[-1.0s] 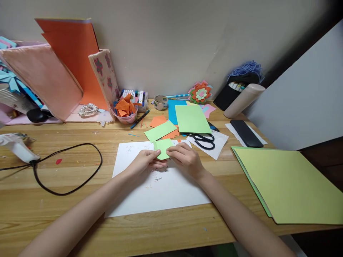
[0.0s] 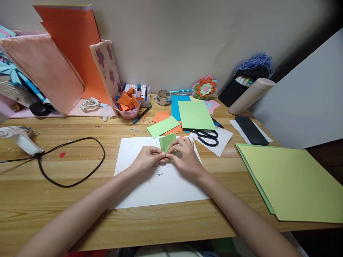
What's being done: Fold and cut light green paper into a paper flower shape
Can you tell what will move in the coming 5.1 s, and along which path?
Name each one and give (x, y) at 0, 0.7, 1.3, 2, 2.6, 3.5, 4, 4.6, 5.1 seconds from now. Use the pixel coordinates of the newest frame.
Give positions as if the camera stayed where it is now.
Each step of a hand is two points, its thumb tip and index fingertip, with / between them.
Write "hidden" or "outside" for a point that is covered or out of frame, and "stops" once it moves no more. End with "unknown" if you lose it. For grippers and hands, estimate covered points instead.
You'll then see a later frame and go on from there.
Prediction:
left hand: (171, 153)/(168, 159) (171, 157)/(169, 160) (168, 151)/(166, 154) (169, 150)/(167, 154) (168, 150)/(167, 152) (165, 148)/(161, 156) (166, 149)/(161, 155) (166, 150)/(163, 157) (165, 150)/(164, 139)
right hand: (168, 153)/(169, 156) (167, 152)/(171, 154) (171, 145)/(171, 151) (169, 147)/(168, 148) (171, 145)/(169, 151) (167, 151)/(169, 154) (181, 137)/(177, 144) (183, 139)/(179, 140) (170, 153)/(164, 154)

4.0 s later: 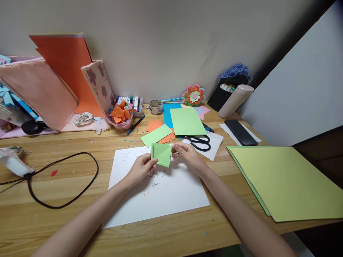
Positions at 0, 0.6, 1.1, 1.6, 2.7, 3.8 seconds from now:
small folded green origami piece: (161, 154) (163, 154) (158, 154) (156, 151) (157, 151) (152, 161)
left hand: (159, 158)/(155, 165) (159, 159)/(158, 166) (159, 159)/(157, 148) (146, 150)/(150, 159) (152, 152)/(150, 146) (147, 147)/(153, 148)
right hand: (173, 145)/(170, 152) (175, 147)/(172, 148) (163, 162)/(158, 164) (172, 148)/(169, 148) (171, 147)/(171, 144) (162, 157)/(166, 163)

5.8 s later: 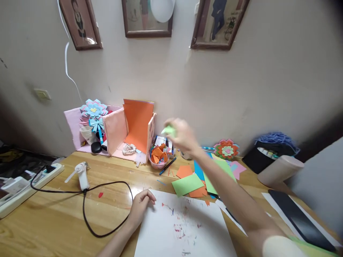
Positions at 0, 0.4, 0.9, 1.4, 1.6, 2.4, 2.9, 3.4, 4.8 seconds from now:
small folded green origami piece: (165, 176) (155, 155) (161, 152) stops
light green paper sheet: (221, 173) (221, 173) (221, 173) (221, 173) (219, 174) (204, 214) (195, 221) (201, 220) (211, 244)
light green paper strip: (188, 184) (188, 184) (188, 184) (188, 184) (189, 174) stops
left hand: (151, 198)/(155, 202) (152, 203)/(158, 208) (152, 203)/(157, 208) (194, 210)/(202, 207) (201, 197)/(202, 187) (192, 200)/(195, 197) (188, 189)/(194, 192) (192, 195)/(192, 192) (209, 217)/(206, 219)

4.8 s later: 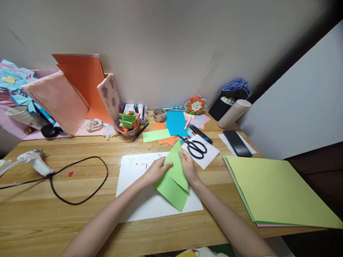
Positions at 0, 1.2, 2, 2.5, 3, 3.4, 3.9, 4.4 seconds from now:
light green paper sheet: (175, 178) (174, 182) (176, 185) (179, 187) (175, 181) (157, 138) (152, 145) (150, 161)
left hand: (172, 162)/(172, 164) (173, 164)/(165, 171) (174, 165)/(166, 173) (176, 167)/(168, 175) (175, 163)/(166, 169) (152, 134)/(151, 137) (149, 137)/(145, 145) (153, 143)/(140, 152)
right hand: (179, 152)/(176, 153) (181, 149)/(180, 156) (185, 146)/(182, 153) (187, 145)/(182, 150) (188, 140)/(185, 148) (168, 121)/(168, 122) (174, 117)/(169, 121) (178, 116)/(179, 132)

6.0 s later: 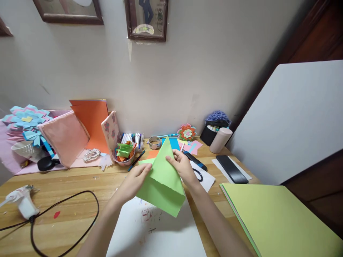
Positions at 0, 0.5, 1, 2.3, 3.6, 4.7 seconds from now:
light green paper sheet: (163, 180) (158, 173) (151, 177) (139, 183) (134, 202) (130, 208)
left hand: (153, 165)/(157, 171) (155, 164)/(156, 171) (145, 160)/(146, 165) (141, 163)/(136, 170) (144, 178)/(137, 183) (143, 183)/(135, 188)
right hand: (166, 155)/(166, 153) (158, 158)/(158, 156) (156, 165)/(154, 172) unknown

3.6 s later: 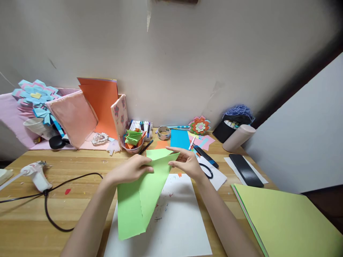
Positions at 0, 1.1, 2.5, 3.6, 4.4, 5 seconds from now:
light green paper sheet: (143, 193) (139, 198) (147, 187) (147, 184) (161, 178) (150, 168)
black scissors: (205, 170) (205, 170) (205, 170) (205, 170) (197, 171) (188, 197)
left hand: (155, 169)/(147, 174) (153, 174)/(145, 179) (155, 165)/(150, 170) (135, 145)/(133, 149) (149, 190)/(149, 186) (140, 183)/(140, 182)
right hand: (168, 164)/(166, 151) (169, 166)/(167, 166) (171, 151)/(168, 158) (162, 176)/(164, 181) (201, 173)/(199, 167) (194, 183)/(182, 188)

